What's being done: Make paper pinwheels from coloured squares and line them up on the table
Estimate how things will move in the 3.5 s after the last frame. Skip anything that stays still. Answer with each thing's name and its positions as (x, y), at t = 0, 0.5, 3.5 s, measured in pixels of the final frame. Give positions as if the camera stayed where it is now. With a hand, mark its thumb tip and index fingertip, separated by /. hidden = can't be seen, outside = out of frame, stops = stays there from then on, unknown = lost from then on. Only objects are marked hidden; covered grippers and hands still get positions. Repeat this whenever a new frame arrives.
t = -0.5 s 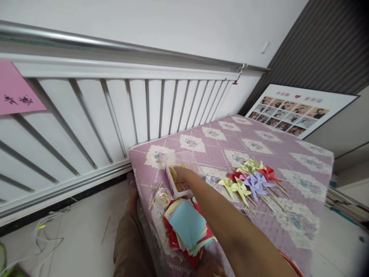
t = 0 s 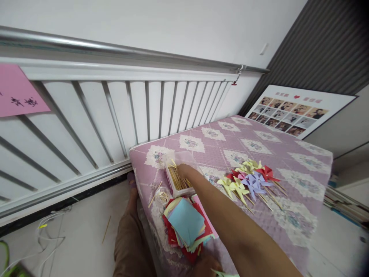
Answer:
wooden stick: hidden (195, 158) outside
right hand: (174, 170)/(175, 167) (195, 167)/(193, 172) outside

